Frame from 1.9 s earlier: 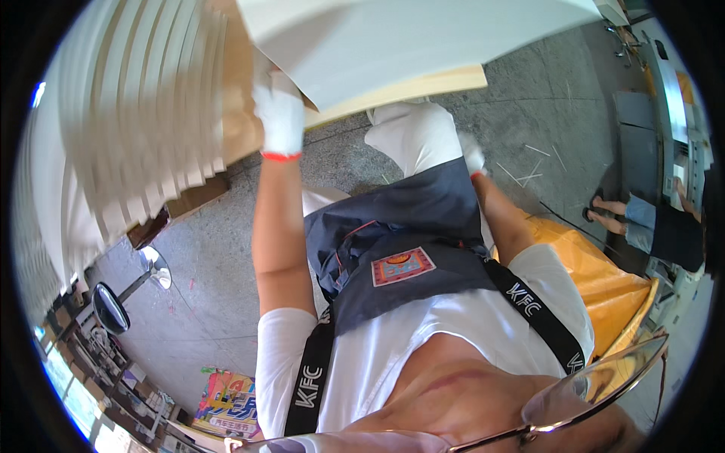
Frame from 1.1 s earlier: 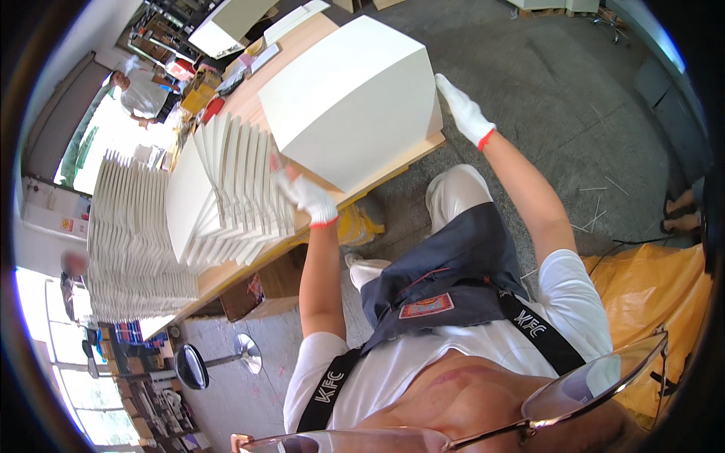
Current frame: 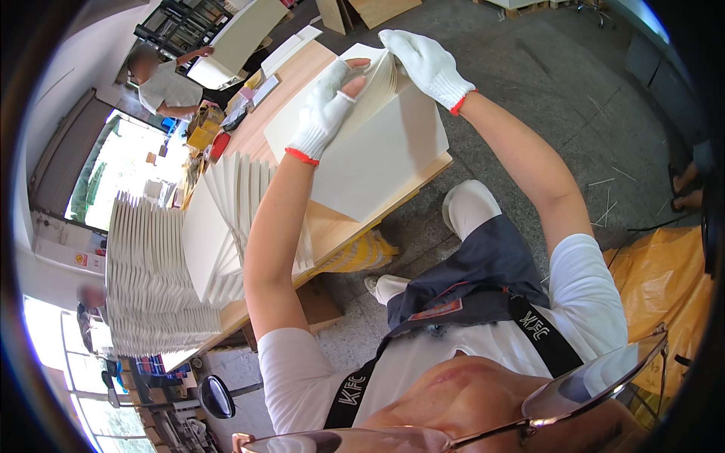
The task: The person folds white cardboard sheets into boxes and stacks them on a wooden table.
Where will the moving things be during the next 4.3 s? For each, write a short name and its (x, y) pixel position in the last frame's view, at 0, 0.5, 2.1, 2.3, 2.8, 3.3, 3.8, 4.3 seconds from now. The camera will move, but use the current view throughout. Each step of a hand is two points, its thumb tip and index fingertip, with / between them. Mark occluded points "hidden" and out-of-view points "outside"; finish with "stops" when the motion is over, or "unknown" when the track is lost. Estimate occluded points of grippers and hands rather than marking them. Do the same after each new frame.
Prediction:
left hand: (366, 88)/(364, 65) (361, 81)/(357, 55) (375, 93)/(380, 69) (373, 92)/(380, 66) (383, 98)/(381, 78) (375, 90)/(380, 59) (377, 86)/(376, 67) (383, 89)/(378, 66)
right hand: (386, 38)/(384, 39) (387, 40)/(388, 51) (393, 38)/(394, 54) (412, 54)/(429, 64) (399, 50)/(407, 56) (404, 72)/(421, 74) (389, 48)/(396, 58) (397, 48)/(395, 53)

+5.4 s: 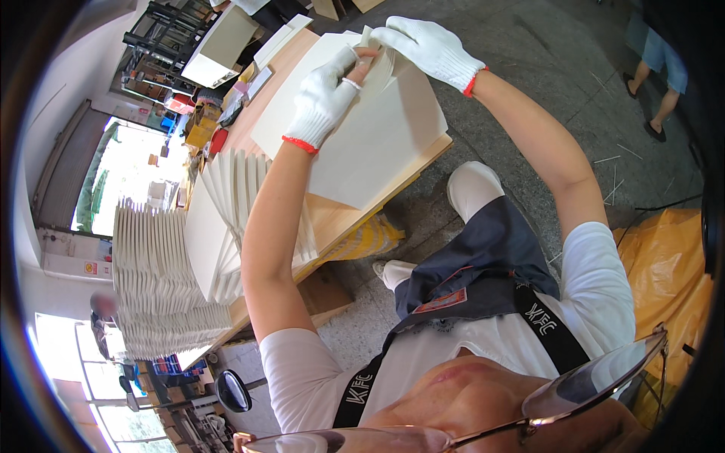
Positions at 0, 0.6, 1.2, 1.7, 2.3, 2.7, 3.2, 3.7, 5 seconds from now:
left hand: (367, 70)/(369, 57) (369, 75)/(370, 58) (375, 79)/(374, 56) (366, 70)/(365, 49) (375, 69)/(365, 46) (373, 68)/(365, 42) (381, 78)/(372, 59) (369, 75)/(372, 53) (385, 82)/(382, 54)
right hand: (383, 35)/(393, 42) (388, 35)/(396, 40) (389, 38)/(396, 41) (398, 58)/(416, 58) (383, 36)/(388, 40) (384, 37)/(391, 45) (388, 36)/(391, 40) (384, 34)/(391, 46) (395, 40)/(404, 51)

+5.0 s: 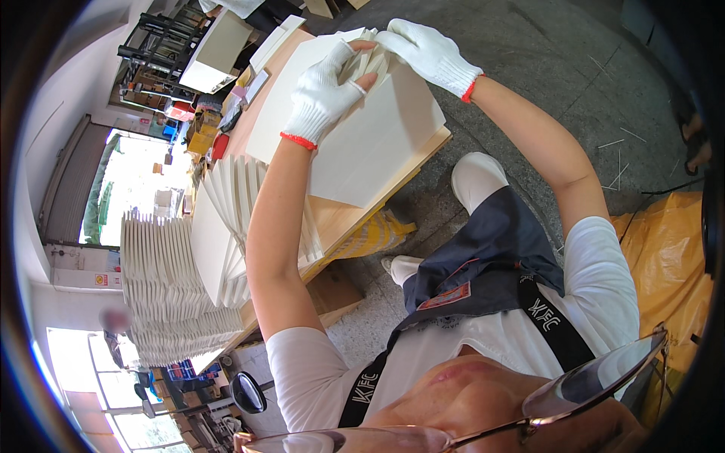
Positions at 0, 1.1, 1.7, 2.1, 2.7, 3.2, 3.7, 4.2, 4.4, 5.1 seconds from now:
bundle of white cardboard sheets: (314, 88) (314, 88) (316, 87) (313, 87) (315, 88) (315, 88) (314, 89) (307, 103) (323, 107) (231, 226)
left hand: (376, 80)/(372, 52) (363, 68)/(356, 37) (370, 77)/(363, 61) (364, 71)/(362, 51) (373, 80)/(367, 57) (370, 77)/(361, 39) (372, 84)/(359, 45) (391, 115)/(370, 67) (367, 190)/(384, 166) (227, 260)/(229, 245)
right hand: (383, 36)/(395, 46) (382, 37)/(402, 48) (381, 37)/(381, 36) (380, 38)/(383, 42) (381, 39)/(383, 40) (377, 41)/(389, 47) (377, 39)/(391, 43) (368, 58)/(368, 58) (397, 48)/(392, 60) (317, 29)/(299, 66)

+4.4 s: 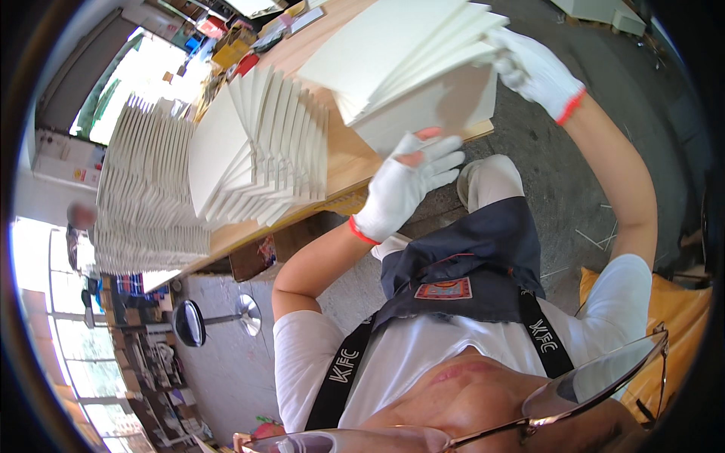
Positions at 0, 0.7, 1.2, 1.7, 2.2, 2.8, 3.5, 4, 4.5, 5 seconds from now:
bundle of white cardboard sheets: (391, 54) (264, 123) (217, 133) stops
left hand: (418, 142)/(436, 128) (238, 163)/(245, 147) (199, 158)/(201, 155) (195, 214)/(212, 199) (235, 196)/(235, 188) (424, 45)/(426, 40) (443, 56)/(434, 31) (438, 49)/(439, 25) (436, 43)/(440, 22) (447, 61)/(443, 37)
right hand: (490, 35)/(478, 42) outside/(408, 3) (427, 64)/(396, 71) (406, 104)/(394, 124) (365, 170)/(374, 160) (465, 41)/(491, 48) (474, 9)/(463, 14) (474, 10)/(468, 23) stops

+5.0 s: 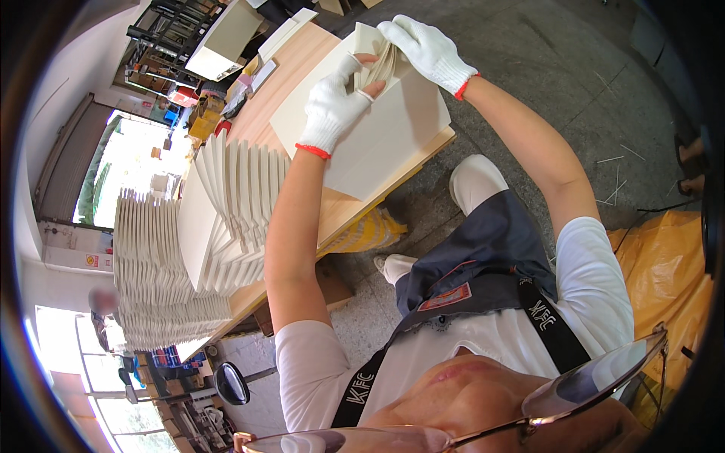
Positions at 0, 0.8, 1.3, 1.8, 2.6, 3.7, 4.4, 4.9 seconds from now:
left hand: (381, 87)/(371, 64) (378, 82)/(374, 61) (375, 82)/(379, 53) (365, 76)/(363, 44) (363, 66)/(371, 52) (380, 77)/(380, 60) (388, 84)/(384, 59) (381, 87)/(385, 56)
right hand: (385, 29)/(391, 37) (382, 33)/(397, 42) (384, 40)/(393, 37) (393, 42)/(399, 40) (400, 57)/(420, 52) (393, 40)/(397, 39) (393, 42)/(398, 41) (409, 45)/(409, 40)

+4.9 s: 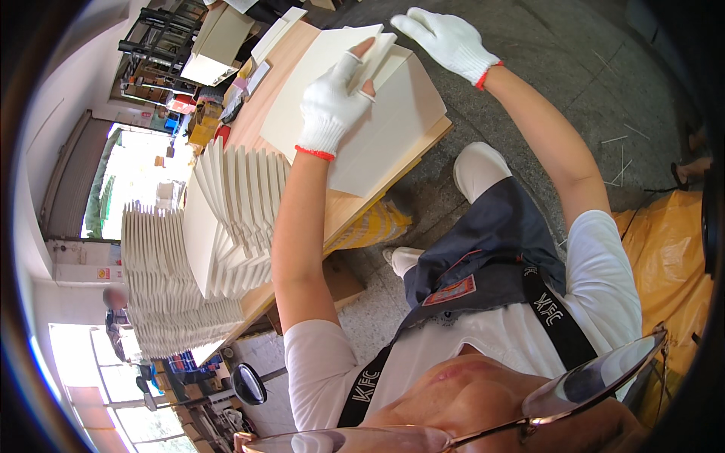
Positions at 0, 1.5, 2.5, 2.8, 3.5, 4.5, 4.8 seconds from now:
left hand: (371, 81)/(371, 51) (376, 75)/(371, 55) (378, 77)/(371, 57) (378, 75)/(370, 52) (378, 79)/(375, 58) (372, 65)/(364, 35) (381, 74)/(370, 44)
right hand: (396, 37)/(396, 31) (390, 40)/(381, 34) (383, 34)/(386, 39) (385, 33)/(389, 36) (387, 38)/(392, 40) (391, 43)/(404, 48) (397, 36)/(403, 46)

